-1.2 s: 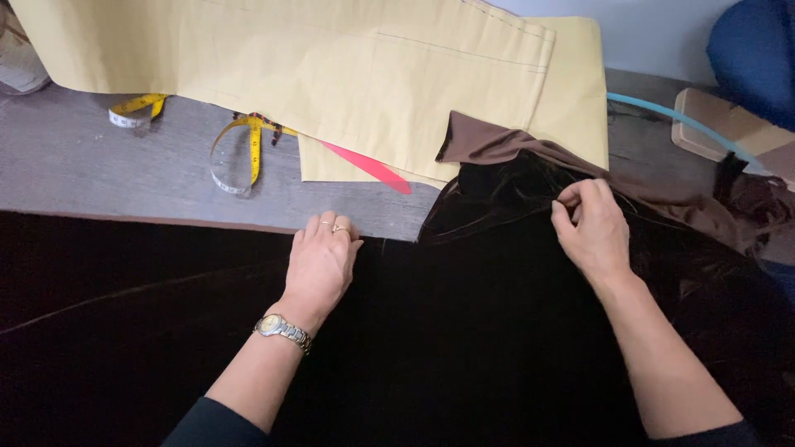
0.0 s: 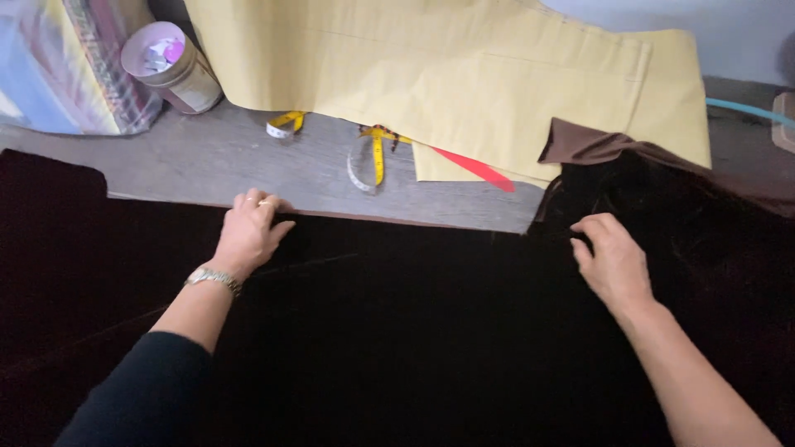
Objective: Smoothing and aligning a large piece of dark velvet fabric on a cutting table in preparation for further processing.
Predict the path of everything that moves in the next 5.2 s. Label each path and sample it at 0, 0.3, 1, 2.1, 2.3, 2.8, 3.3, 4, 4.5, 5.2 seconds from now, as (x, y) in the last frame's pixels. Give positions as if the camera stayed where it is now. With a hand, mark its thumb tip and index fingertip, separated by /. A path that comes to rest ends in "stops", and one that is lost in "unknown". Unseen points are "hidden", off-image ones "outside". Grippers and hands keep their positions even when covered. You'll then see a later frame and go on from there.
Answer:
large dark velvet fabric: (366, 341) (353, 329) (358, 326) (333, 328) (328, 331) (325, 332) (315, 331) (276, 355) (293, 371) (302, 394)
left hand: (292, 227)/(284, 210) (293, 222)/(288, 219) (310, 227)/(305, 218) (329, 267)/(336, 255) (233, 224)/(232, 219) (228, 217)/(220, 213) (227, 223)/(214, 197) (128, 249)/(120, 219) (158, 364)/(155, 330) outside
right hand: (575, 243)/(574, 230) (571, 241)/(572, 237) (569, 239)/(573, 234) (444, 264)/(450, 235) (440, 269)/(453, 237) (445, 269)/(457, 238) (442, 271)/(454, 237) (441, 272)/(453, 238) (481, 324)/(488, 296) outside

